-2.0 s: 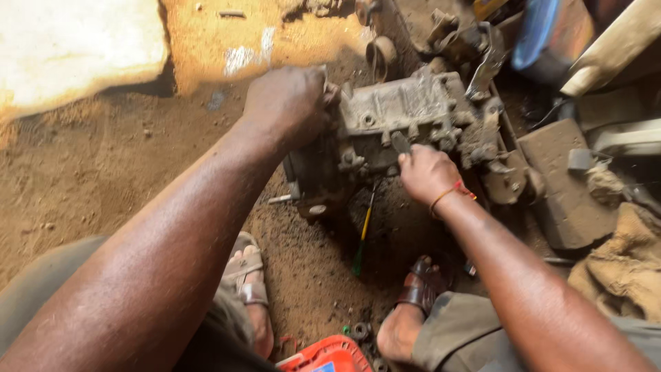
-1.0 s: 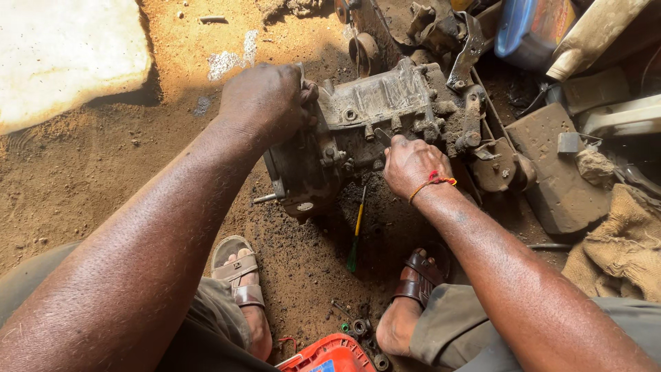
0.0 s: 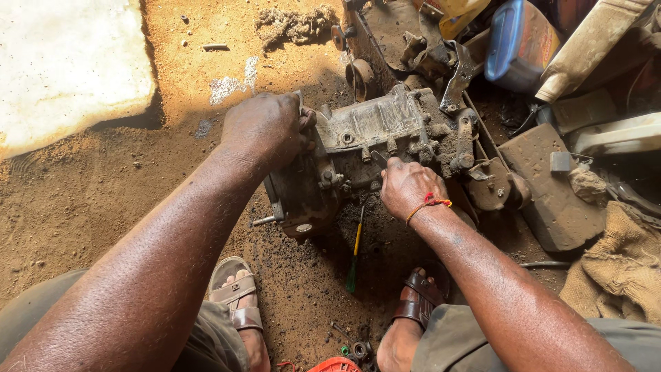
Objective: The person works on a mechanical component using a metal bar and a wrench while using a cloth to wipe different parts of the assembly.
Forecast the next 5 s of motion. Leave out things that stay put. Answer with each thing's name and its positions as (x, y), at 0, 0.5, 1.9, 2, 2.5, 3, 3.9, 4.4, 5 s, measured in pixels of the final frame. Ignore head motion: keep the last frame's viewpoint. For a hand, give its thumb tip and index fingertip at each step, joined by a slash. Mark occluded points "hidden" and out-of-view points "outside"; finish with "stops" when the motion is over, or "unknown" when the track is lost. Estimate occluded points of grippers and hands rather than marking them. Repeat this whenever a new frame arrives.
long flat metal blade: (379, 159) (380, 159) (379, 157) (381, 166) (394, 155) hidden hidden (374, 177) (364, 181)
left hand: (310, 146)/(289, 123) (309, 146)/(289, 121) (309, 140)/(289, 126) (308, 137)/(288, 124) (309, 143)/(292, 123) (307, 134)/(293, 120) (303, 130)/(292, 119) (305, 131)/(295, 117) (307, 134)/(292, 120)
right hand: (385, 170)/(398, 173) (386, 172)/(398, 173) (388, 172)/(397, 174) (389, 176)/(390, 176) (392, 165)/(403, 171) (392, 165)/(403, 171) (399, 165)/(409, 166) (389, 184)/(405, 179) (372, 182)/(385, 185)

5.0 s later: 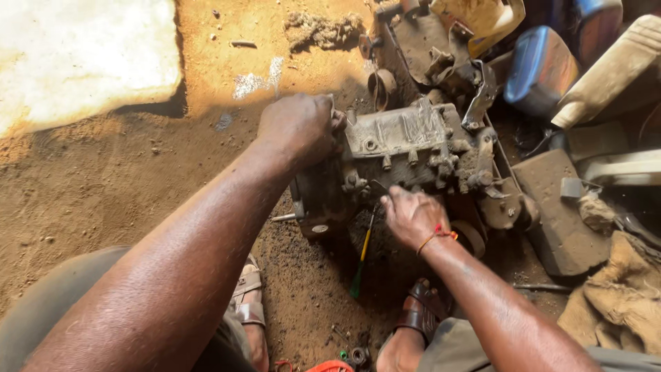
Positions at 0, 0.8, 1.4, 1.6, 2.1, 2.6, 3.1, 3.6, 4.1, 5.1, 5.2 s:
long flat metal blade: (379, 189) (439, 233) (495, 272) (491, 274) (510, 283) (428, 173) (433, 262) (441, 253) (450, 245) (423, 155) (422, 159)
left hand: (335, 138)/(322, 122) (327, 135)/(314, 124) (324, 123)/(319, 119) (333, 135)/(319, 123) (330, 131)/(320, 122) (335, 135)/(316, 123) stops
right hand: (388, 191)/(399, 195) (428, 184)/(436, 193) (406, 211)/(412, 211) (395, 213)/(401, 219) (393, 211)/(395, 213) (427, 186)/(427, 196) (412, 194)/(408, 206) (428, 178)/(421, 194) (427, 167)/(423, 180) (426, 169)/(431, 176) (423, 167)/(431, 176)

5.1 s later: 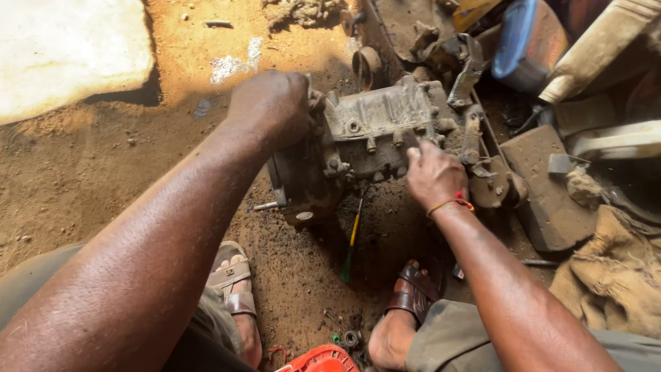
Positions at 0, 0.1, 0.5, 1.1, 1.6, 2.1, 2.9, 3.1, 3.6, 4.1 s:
long flat metal blade: (410, 141) (410, 145) (432, 233) (453, 240) (457, 238) (447, 243) (443, 234) (438, 250) (425, 150) (416, 154)
left hand: (313, 126)/(291, 114) (314, 125)/(296, 113) (314, 127)/(295, 113) (318, 130)/(296, 109) (317, 131)/(295, 107) (309, 129)/(292, 110) (312, 125)/(292, 112) (315, 126)/(292, 111) (309, 128)/(291, 110) (349, 90)/(331, 89)
right hand: (414, 155)/(419, 162) (411, 153)/(419, 162) (413, 156)/(410, 173) (430, 168)/(425, 181) (431, 164)/(427, 181) (407, 165)/(408, 181) (430, 158)/(431, 167) (417, 166)/(420, 178) (425, 157)/(431, 166) (415, 161)/(421, 169)

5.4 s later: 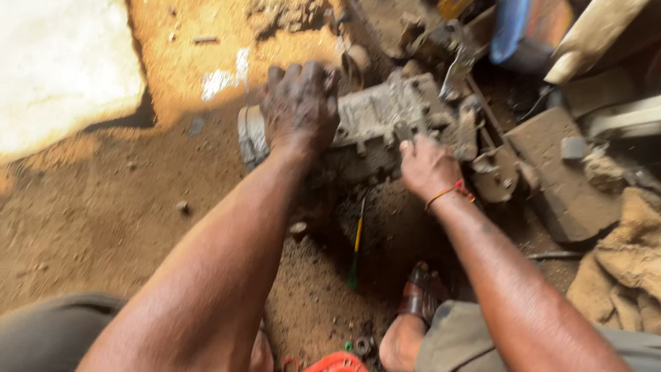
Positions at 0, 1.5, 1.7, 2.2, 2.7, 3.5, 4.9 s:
long flat metal blade: (403, 132) (481, 219) (368, 153) (375, 150) (481, 213) (376, 155) (495, 170)
right hand: (400, 143)/(410, 150) (391, 161)/(399, 147) (379, 157)/(392, 137) (384, 160)/(391, 140) (386, 164)/(380, 149) (380, 158)/(377, 147) (373, 157)/(371, 144)

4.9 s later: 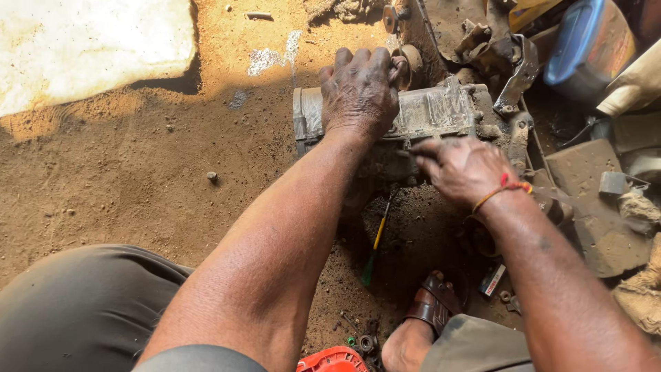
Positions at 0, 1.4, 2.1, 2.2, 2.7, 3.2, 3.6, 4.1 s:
long flat metal blade: (547, 193) hidden (570, 119) (568, 108) (555, 75) (550, 84) (580, 160) (588, 145)
left hand: (388, 75)/(383, 66) (386, 71)/(383, 67) (381, 73)/(379, 70) (384, 73)/(377, 72) (385, 76)/(379, 71) (380, 81)/(377, 69) (380, 82)/(377, 74) (375, 87)/(374, 71)
right hand: (419, 161)/(417, 148) (424, 126)/(415, 129) (481, 128)/(459, 128) (476, 132)/(452, 127) (463, 130)/(457, 136) (460, 126)/(475, 139) (481, 137)/(462, 125) (471, 142)/(463, 142)

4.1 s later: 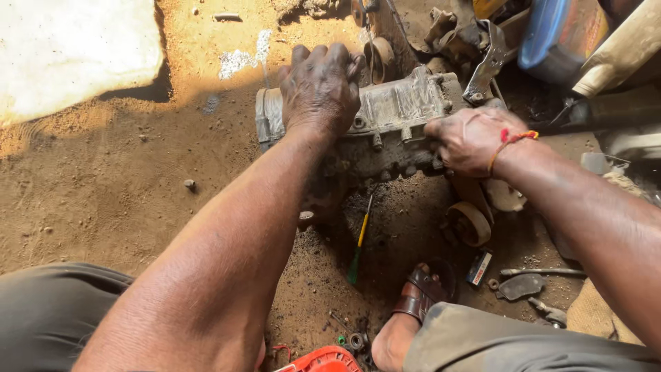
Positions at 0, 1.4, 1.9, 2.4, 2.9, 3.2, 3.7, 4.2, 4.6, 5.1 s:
long flat metal blade: (553, 129) (544, 165) (428, 139) (418, 142) (420, 138) (442, 151) (483, 175) (530, 203) (372, 177) (396, 222)
right hand: (441, 133)/(436, 133) (429, 142)/(430, 142) (433, 150)/(429, 130) (424, 149)/(423, 136) (421, 153)/(420, 141) (423, 152)/(421, 138) (432, 135)/(427, 119) (433, 154)/(417, 138) (401, 195)/(384, 175) (413, 184)/(417, 181)

